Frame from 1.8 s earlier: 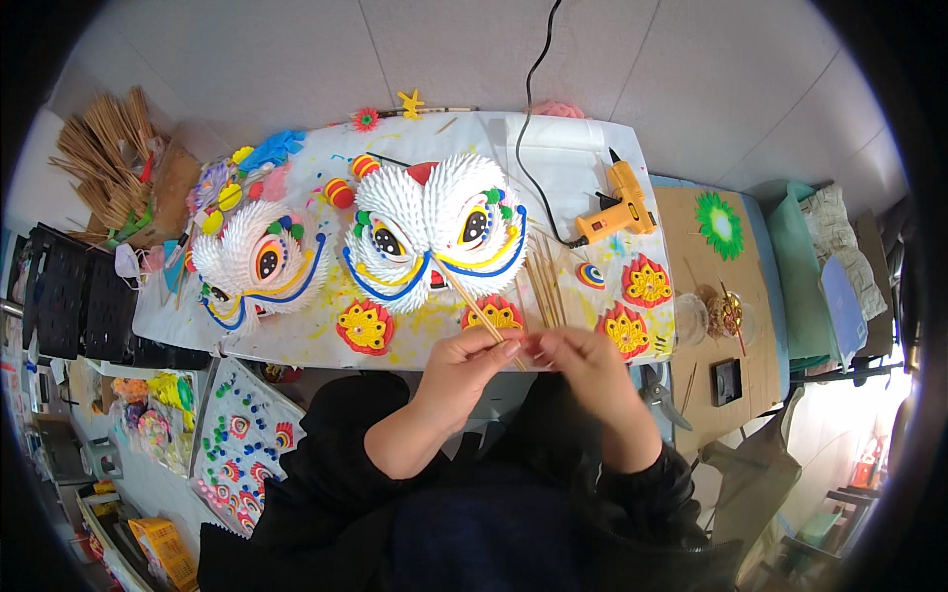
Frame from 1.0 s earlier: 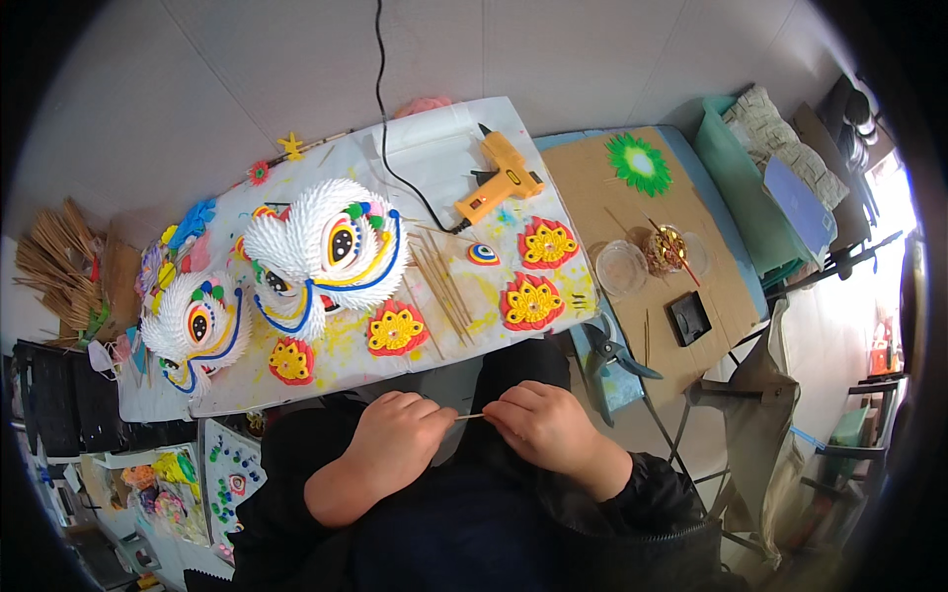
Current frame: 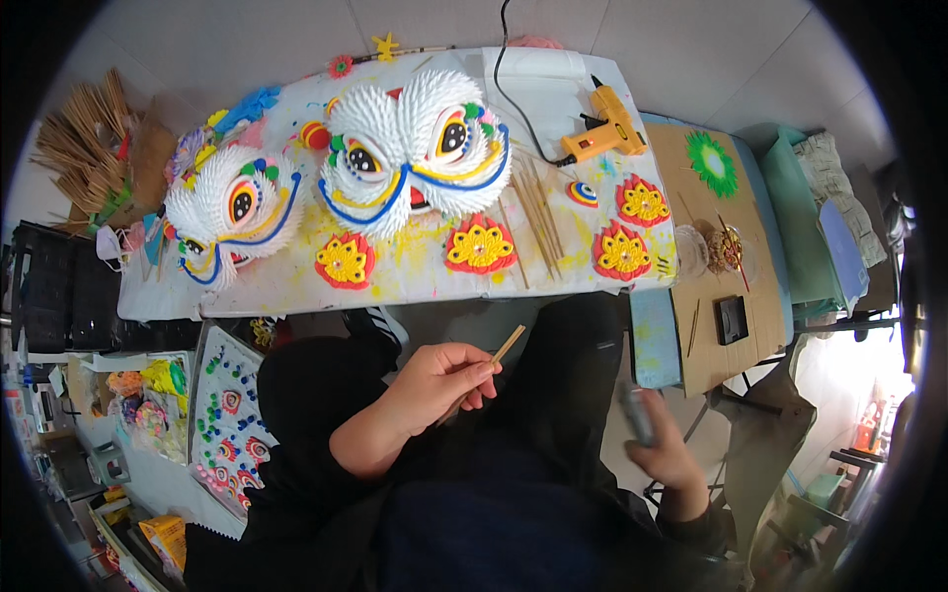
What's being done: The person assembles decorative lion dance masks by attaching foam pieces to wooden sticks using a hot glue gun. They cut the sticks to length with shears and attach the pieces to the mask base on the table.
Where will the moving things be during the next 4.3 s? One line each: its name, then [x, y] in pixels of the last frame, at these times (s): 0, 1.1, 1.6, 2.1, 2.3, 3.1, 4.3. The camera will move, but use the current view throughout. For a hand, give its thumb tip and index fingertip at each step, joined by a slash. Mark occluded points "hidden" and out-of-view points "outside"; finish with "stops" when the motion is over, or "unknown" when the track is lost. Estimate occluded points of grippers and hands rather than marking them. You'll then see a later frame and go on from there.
grey-blue pruning shears: [635, 410] [510, 416] [513, 406] [511, 399] [513, 402] [526, 400] [604, 385]
small bunch of wooden sticks: [493, 360] [477, 400] [462, 395] [305, 267] [306, 266] hidden [286, 282]
left hand: [487, 368]/[497, 373] [473, 404]/[480, 406] [464, 393]/[466, 394] [302, 276]/[303, 265] [312, 280]/[313, 263] [535, 258]/[534, 259] [519, 293]/[516, 300]
right hand: [634, 446]/[631, 394] [537, 453]/[520, 409] [534, 440]/[532, 418] [535, 437]/[526, 419] [537, 440]/[526, 419] [542, 440]/[528, 423] [580, 457]/[557, 388]

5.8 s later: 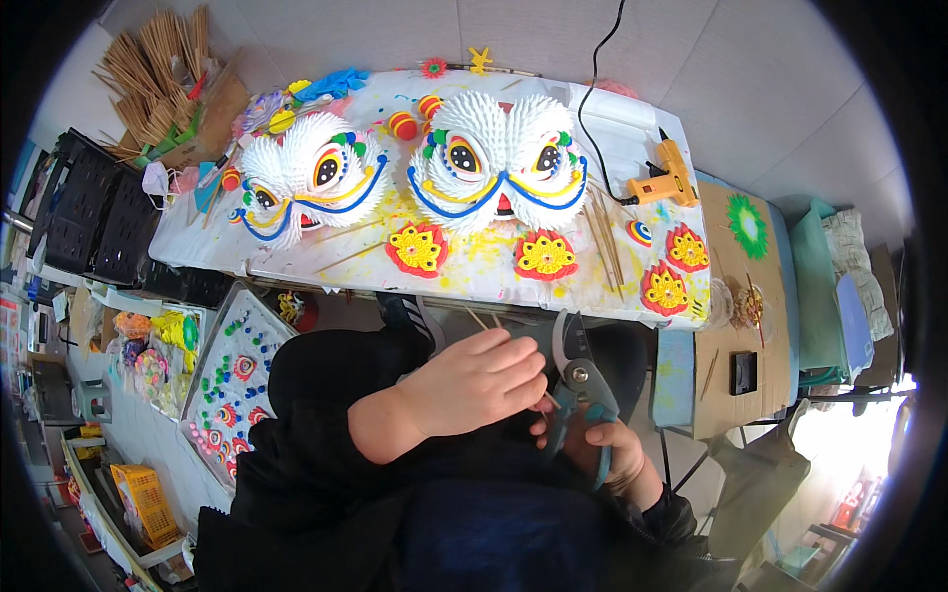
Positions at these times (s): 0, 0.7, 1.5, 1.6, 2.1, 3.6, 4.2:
grey-blue pruning shears: [581, 388] [618, 374] [581, 407] [569, 412] [545, 415] stops
small bunch of wooden sticks: [542, 397] [498, 237] [514, 354] [514, 367] [509, 394] [365, 241] [343, 242]
left hand: [527, 391]/[532, 382] [488, 253]/[501, 245] [504, 364]/[513, 368] [504, 377]/[513, 382] [495, 398]/[501, 402] [367, 250]/[370, 235] [598, 270]/[599, 266]
right hand: [594, 437]/[546, 396] [624, 430]/[581, 382] [593, 449]/[585, 396] [583, 451]/[574, 399] [561, 454]/[551, 411] [547, 445]/[538, 432] [549, 449]/[538, 432]

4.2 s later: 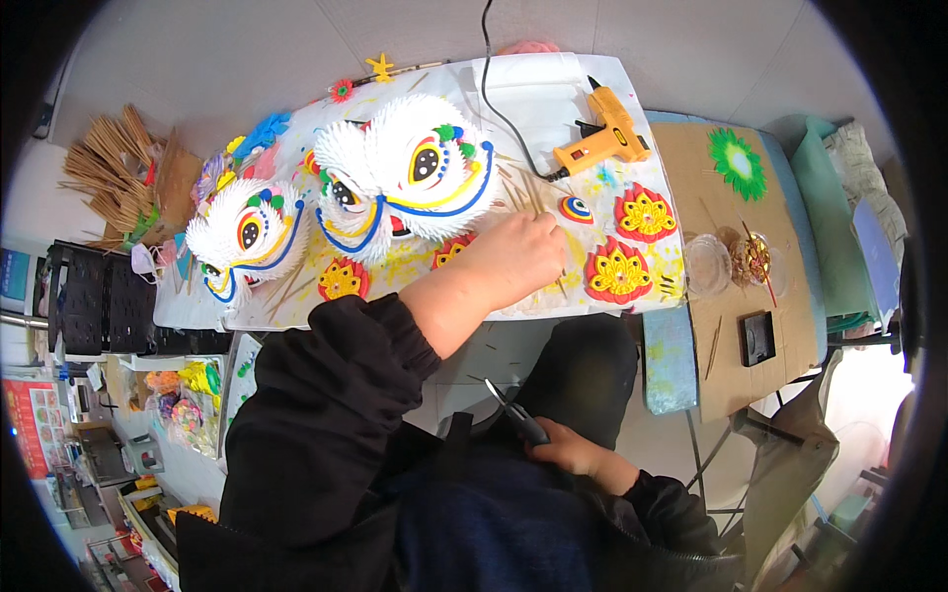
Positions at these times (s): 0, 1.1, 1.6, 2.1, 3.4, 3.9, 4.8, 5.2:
grey-blue pruning shears: [518, 416] [663, 323] [655, 305] [639, 462] [609, 403] [553, 422] [531, 429] [533, 433]
small bunch of wooden sticks: [545, 252] [535, 382] [505, 368] [494, 382] [518, 320] [478, 390] [484, 406] [490, 409]
left hand: [537, 262]/[538, 258] [537, 376]/[538, 378] [470, 345]/[474, 342] [480, 335]/[490, 341] [513, 335]/[522, 328] [474, 397]/[486, 400] [480, 413]/[490, 414] [487, 414]/[493, 417]
right hand: [529, 454]/[522, 434] [588, 362]/[614, 322] [581, 330]/[617, 293] [547, 409]/[599, 391] [572, 447]/[586, 393] [570, 465]/[560, 413] [553, 472]/[539, 422] [549, 474]/[542, 435]

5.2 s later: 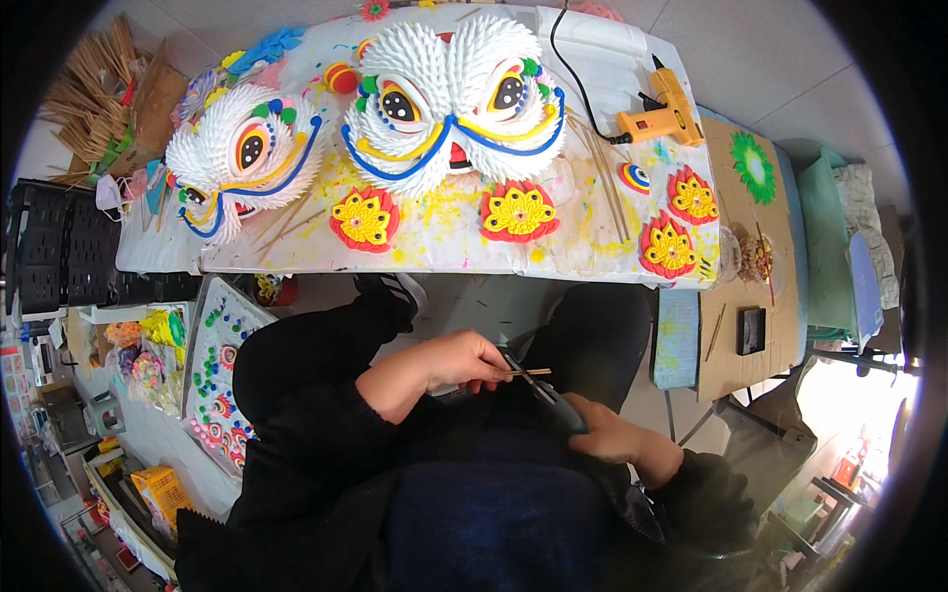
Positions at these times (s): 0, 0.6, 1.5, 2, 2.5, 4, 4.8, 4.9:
grey-blue pruning shears: [550, 400] [539, 399] [533, 383] [531, 389] [526, 388] [555, 380] [541, 400] [560, 389]
small bunch of wooden sticks: [512, 373] [503, 383] [314, 220] hidden hidden hidden hidden hidden
small bunch of wooden sticks: [612, 189] [612, 189] [612, 189] [607, 172] [667, 170] [502, 353] [512, 376] [501, 370]
left hand: [503, 378]/[507, 381] [500, 390]/[498, 393] [328, 240]/[335, 219] [609, 226]/[613, 222] [657, 179]/[657, 185] [490, 365]/[501, 365] [504, 380]/[504, 381] [499, 376]/[500, 378]
right hand: [568, 443]/[556, 402] [554, 440]/[548, 414] [549, 425]/[541, 404] [547, 428]/[538, 407] [546, 427]/[537, 409] [583, 427]/[556, 370] [557, 437]/[557, 408] [567, 436]/[569, 409]

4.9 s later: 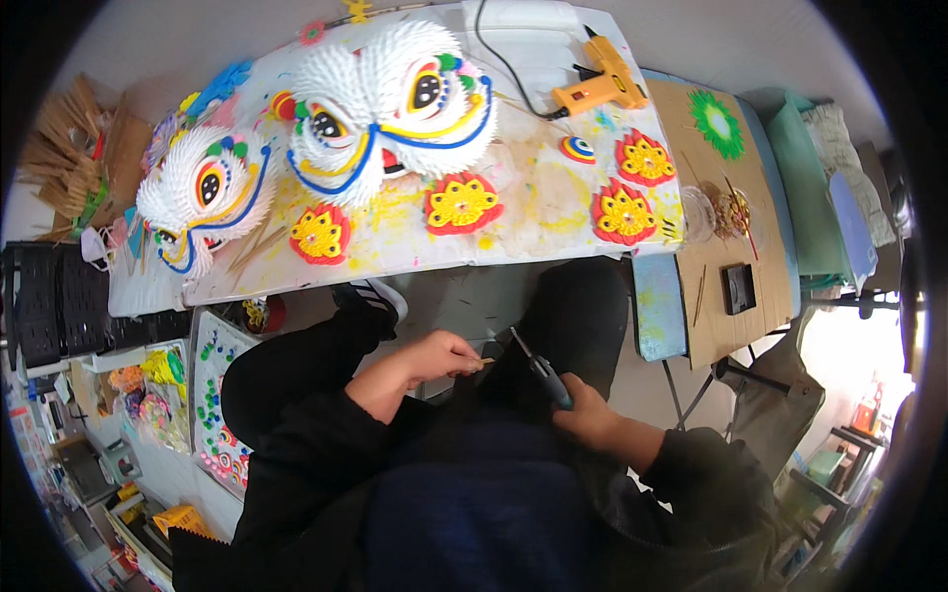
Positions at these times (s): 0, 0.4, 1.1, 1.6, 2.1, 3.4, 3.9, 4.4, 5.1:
grey-blue pruning shears: [545, 374] [665, 333] [668, 292] [667, 281] stops
small bunch of wooden sticks: [480, 363] [495, 348] [510, 321] [485, 298] [593, 315] [577, 248] [564, 223] [550, 179] [582, 232]
red and yellow flame-shaped foam piece: [462, 203] [462, 203] [462, 203] [462, 203] [465, 203] [493, 246] [484, 232] [455, 211] [447, 213]
left hand: [479, 369]/[482, 371] [488, 351]/[491, 355] [512, 311]/[518, 305] [484, 318]/[475, 279] [489, 265]/[476, 209] [477, 265]/[474, 234] [470, 252]/[465, 237] [441, 229]/[439, 217] [430, 223]/[431, 210]
right hand: [555, 421]/[555, 393] [642, 364]/[674, 342] [662, 307]/[684, 286] [504, 341]/[496, 333] [568, 332]/[562, 320] [527, 258]/[524, 229] [513, 245]/[513, 210] [568, 212]/[533, 201] [631, 229]/[577, 256]

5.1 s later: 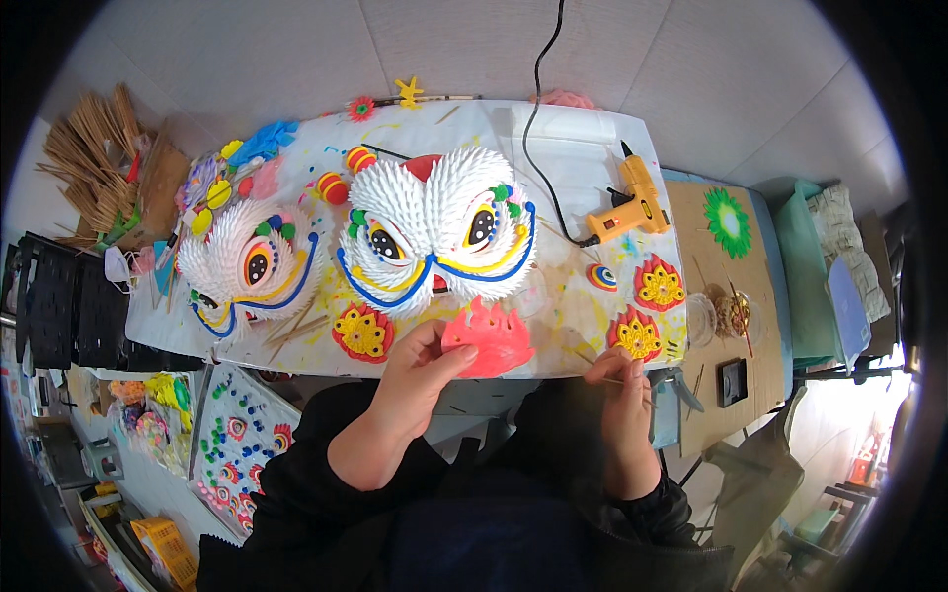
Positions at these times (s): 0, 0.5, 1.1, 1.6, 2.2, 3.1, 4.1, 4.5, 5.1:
red and yellow flame-shaped foam piece: [487, 340] [483, 343] [508, 340] [471, 378] [467, 362] [270, 419] [222, 421] [206, 415] [243, 428]
blue rubber glove: [264, 142] [264, 142] [264, 142] [264, 142] [264, 142] [264, 142] [265, 144] [305, 136] [289, 468]
left hand: [471, 347]/[472, 332] [454, 330]/[466, 333] [494, 364]/[494, 332] [439, 353]/[472, 344] [424, 330]/[475, 330] [239, 404]/[290, 366] [202, 422]/[245, 387] [195, 421]/[231, 386] [224, 425]/[260, 393]
right hand: [639, 360]/[591, 376] [650, 363]/[593, 378] [653, 231]/[633, 234] [518, 374]/[516, 357] [549, 327]/[551, 299] [388, 423]/[359, 403] [275, 136]/[264, 136] [309, 130]/[296, 130] [295, 489]/[260, 475]

